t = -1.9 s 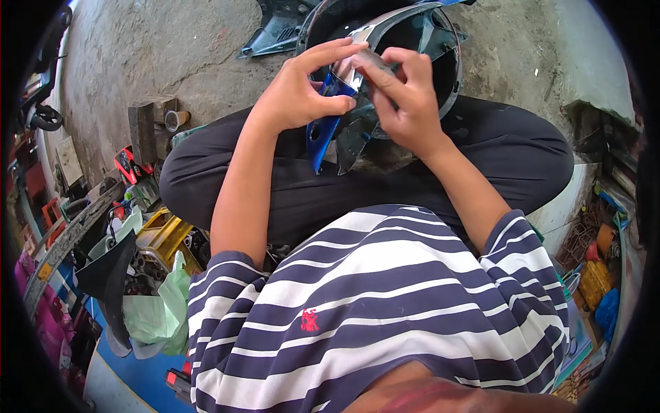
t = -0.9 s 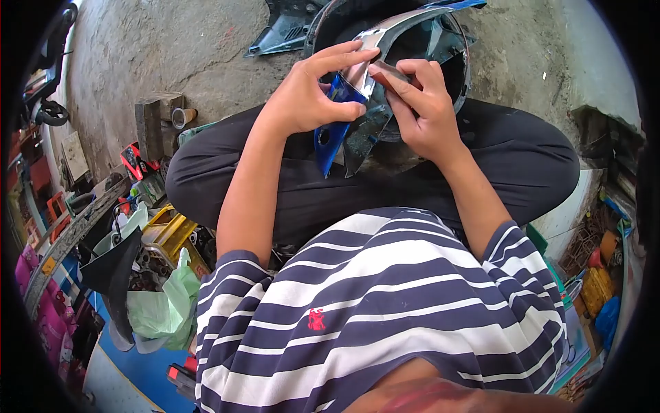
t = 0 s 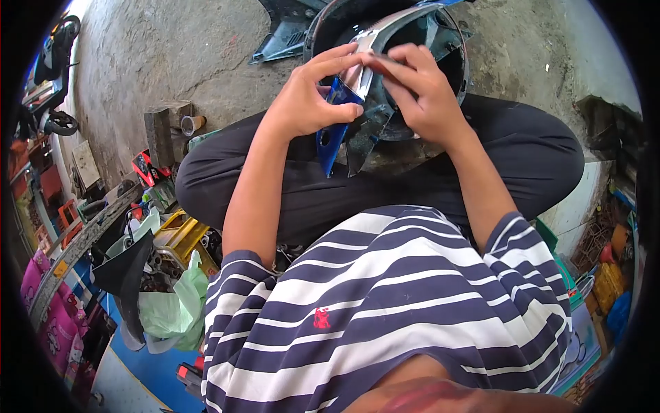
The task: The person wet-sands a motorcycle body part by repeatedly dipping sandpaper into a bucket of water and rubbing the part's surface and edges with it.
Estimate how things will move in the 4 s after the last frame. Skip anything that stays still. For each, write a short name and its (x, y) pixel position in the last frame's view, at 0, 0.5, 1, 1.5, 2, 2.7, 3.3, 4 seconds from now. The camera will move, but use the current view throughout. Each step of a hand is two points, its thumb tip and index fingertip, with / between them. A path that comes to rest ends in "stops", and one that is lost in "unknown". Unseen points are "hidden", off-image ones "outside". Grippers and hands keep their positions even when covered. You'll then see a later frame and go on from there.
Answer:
folded grey sandpaper: (389, 62) (390, 73) (389, 78) (383, 76) (371, 87) hidden hidden hidden
right hand: (385, 82)/(364, 59) (388, 90)/(366, 69) (388, 98)/(368, 80) (385, 103)/(366, 82) (380, 98)/(363, 77) (386, 105)/(367, 86) (380, 104)/(360, 85) (375, 99)/(352, 80)

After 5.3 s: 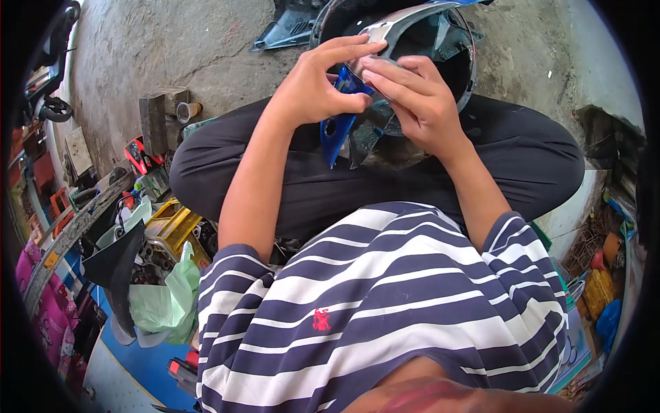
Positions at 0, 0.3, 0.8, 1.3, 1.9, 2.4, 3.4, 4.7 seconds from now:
right hand: (386, 98)/(363, 76) (390, 100)/(367, 79) (384, 99)/(363, 76) (379, 95)/(361, 73) (381, 95)/(364, 75) (377, 93)/(360, 71) (377, 94)/(361, 71) (399, 80)/(377, 55)

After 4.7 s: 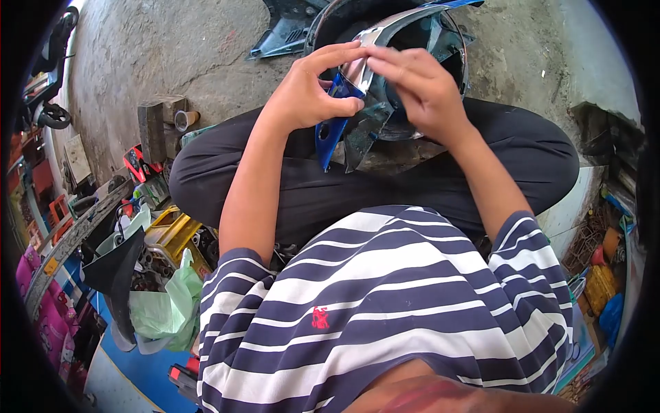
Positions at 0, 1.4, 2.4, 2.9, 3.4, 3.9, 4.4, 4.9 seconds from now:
folded grey sandpaper: hidden hidden hidden (403, 61) (398, 77) (399, 63) (400, 50) (404, 45)
right hand: (391, 86)/(368, 61) (406, 61)/(383, 40) (428, 57)/(397, 36) (409, 85)/(382, 70) (403, 102)/(369, 91) (416, 70)/(387, 50) (404, 81)/(377, 60) (438, 41)/(420, 14)

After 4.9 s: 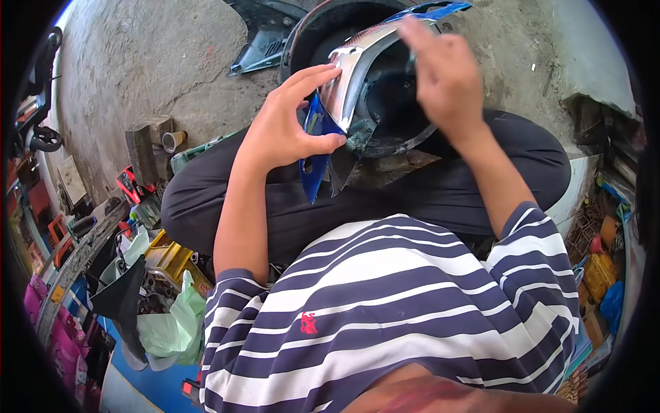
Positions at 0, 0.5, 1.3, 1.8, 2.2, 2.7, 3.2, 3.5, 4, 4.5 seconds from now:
folded grey sandpaper: (380, 66) (384, 60) (378, 65) (374, 69) (361, 91) hidden hidden hidden (376, 107) (367, 104)
left hand: (337, 141)/(339, 69) (341, 141)/(340, 70) (337, 141)/(339, 71) (333, 136)/(338, 69) (330, 135)/(335, 67) (332, 136)/(337, 67) (331, 137)/(336, 66) (333, 136)/(337, 67) (333, 135)/(335, 70) (324, 131)/(333, 68)
right hand: (418, 56)/(397, 29) (384, 92)/(357, 68) (396, 88)/(367, 62) (380, 101)/(347, 81) (372, 120)/(331, 109) (393, 76)/(363, 52) (431, 44)/(410, 17) (376, 108)/(349, 85) (367, 135)/(337, 118) (377, 132)/(337, 119)

